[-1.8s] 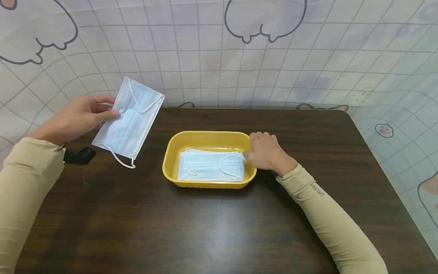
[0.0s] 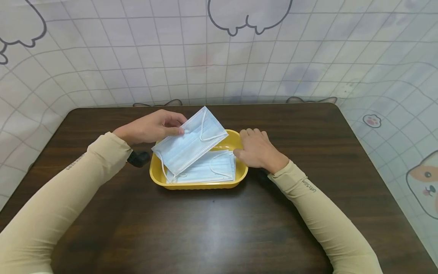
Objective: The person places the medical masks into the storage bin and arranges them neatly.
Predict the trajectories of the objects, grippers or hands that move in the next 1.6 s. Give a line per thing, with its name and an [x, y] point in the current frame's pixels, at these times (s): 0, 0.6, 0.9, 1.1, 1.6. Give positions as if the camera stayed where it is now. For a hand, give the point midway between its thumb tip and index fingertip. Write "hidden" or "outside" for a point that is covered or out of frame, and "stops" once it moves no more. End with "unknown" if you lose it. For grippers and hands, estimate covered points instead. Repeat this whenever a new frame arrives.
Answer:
light blue medical mask: [190, 142] [196, 162] [199, 166] stops
left hand: [187, 132] [198, 149] [202, 153] [201, 149] unknown

